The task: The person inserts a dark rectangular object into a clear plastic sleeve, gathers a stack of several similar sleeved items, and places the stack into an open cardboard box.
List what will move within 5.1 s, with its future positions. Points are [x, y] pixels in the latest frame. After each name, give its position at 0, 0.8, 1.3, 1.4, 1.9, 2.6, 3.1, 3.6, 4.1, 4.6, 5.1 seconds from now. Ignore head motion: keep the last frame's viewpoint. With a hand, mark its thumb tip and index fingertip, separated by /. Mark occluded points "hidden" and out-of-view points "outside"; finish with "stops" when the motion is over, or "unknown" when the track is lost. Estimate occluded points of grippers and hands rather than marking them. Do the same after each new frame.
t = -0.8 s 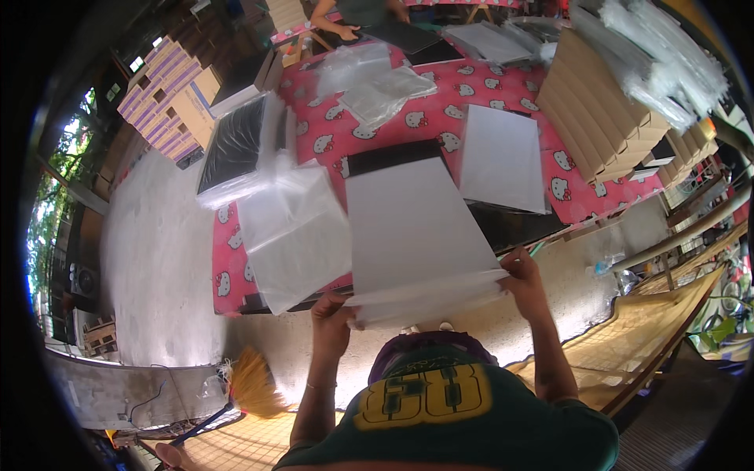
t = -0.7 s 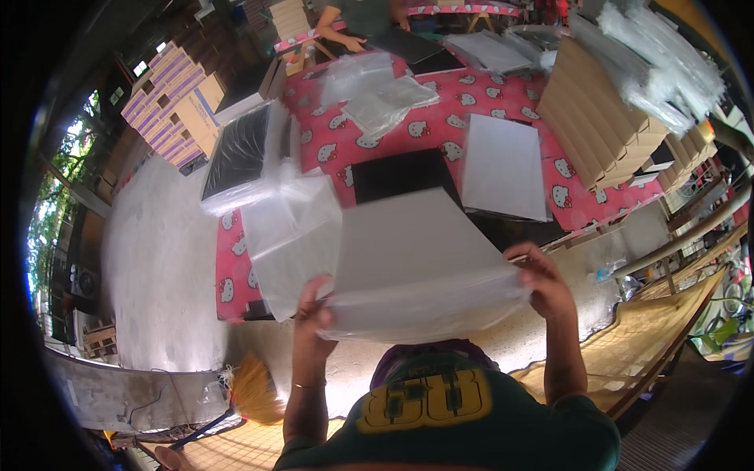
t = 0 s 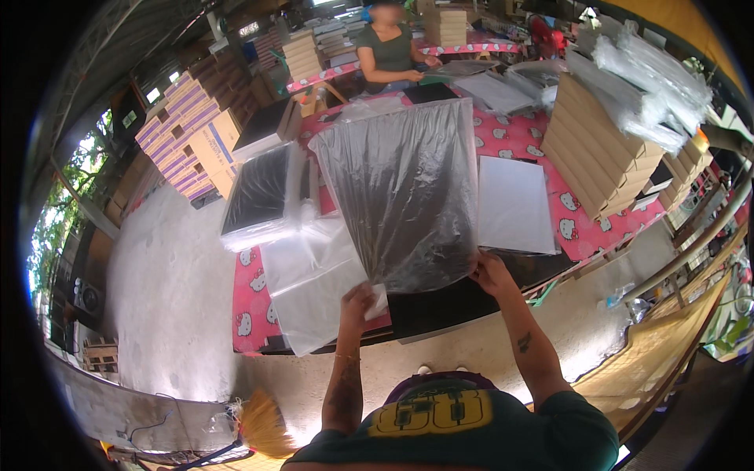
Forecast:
black board with white back: [406, 194] [520, 176] [510, 203] stops
clear plastic sleeve: [401, 194] [519, 179] [510, 207] stops
clear plastic sleeve: [316, 283] [316, 283] [323, 278] [325, 276] [372, 265] [461, 280] [422, 288] [429, 297] [423, 296] [437, 241] [440, 312]
left hand: [363, 285]/[365, 281] [472, 242]/[476, 248] [334, 303]/[332, 303] [327, 299]/[327, 298] [389, 292]/[385, 287] [337, 287]/[329, 279] [399, 281]/[397, 281] [390, 287]/[381, 288] [342, 301]/[331, 292] [388, 281]/[372, 287] [378, 283]/[392, 295]
right hand: [472, 249]/[468, 249] [550, 219]/[556, 217] [552, 241]/[549, 244] [556, 242]/[555, 245] [400, 295]/[390, 294] [483, 265]/[474, 260] [461, 284]/[454, 287] [456, 292]/[444, 277] [497, 286]/[482, 272] [507, 253]/[509, 242] [514, 304]/[504, 307]

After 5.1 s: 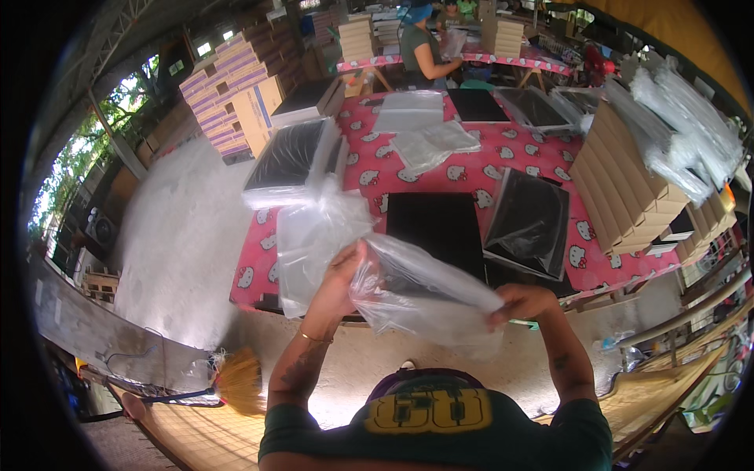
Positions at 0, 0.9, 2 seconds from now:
clear plastic sleeve: [422, 294] [434, 325] [436, 199]
black board with white back: [434, 238] [436, 253] [439, 218]
left hand: [375, 256]/[386, 271] [381, 327]/[382, 309] [378, 272]/[385, 269]
right hand: [502, 312]/[493, 313] [488, 331]/[492, 308] [499, 275]/[493, 273]

